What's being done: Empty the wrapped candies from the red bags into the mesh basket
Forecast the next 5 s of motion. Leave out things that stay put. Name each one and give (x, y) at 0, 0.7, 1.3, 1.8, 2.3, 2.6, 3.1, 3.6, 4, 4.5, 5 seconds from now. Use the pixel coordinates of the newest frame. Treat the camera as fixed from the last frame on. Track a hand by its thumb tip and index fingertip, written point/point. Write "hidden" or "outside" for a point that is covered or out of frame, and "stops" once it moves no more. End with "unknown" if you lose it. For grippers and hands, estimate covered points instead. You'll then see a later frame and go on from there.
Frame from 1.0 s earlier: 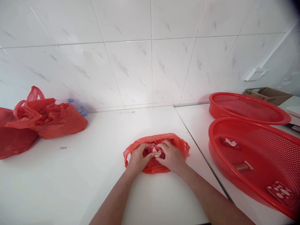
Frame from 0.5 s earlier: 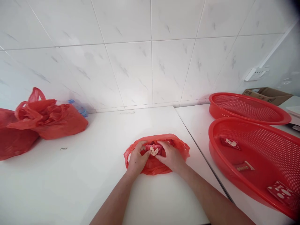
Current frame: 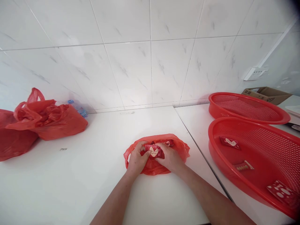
red plastic bag: (156, 157) (156, 157) (156, 157) (157, 158) (162, 167) (157, 163) (154, 141) (157, 149) (159, 155) (156, 158) (161, 164)
left hand: (149, 150)/(148, 143) (147, 149)/(151, 146) (138, 158)/(139, 150) (124, 158)/(116, 147) (91, 125)/(84, 114) (89, 120)/(84, 109) (127, 160)/(111, 144) unknown
right hand: (157, 158)/(154, 146) (165, 152)/(158, 141) (181, 152)/(176, 145) (186, 149)/(186, 151) (215, 117)/(213, 122) (208, 111)/(205, 114) (182, 144)/(189, 122) (169, 130)/(165, 128) (179, 127)/(175, 132) (155, 143)/(153, 131) (154, 142)/(155, 145)

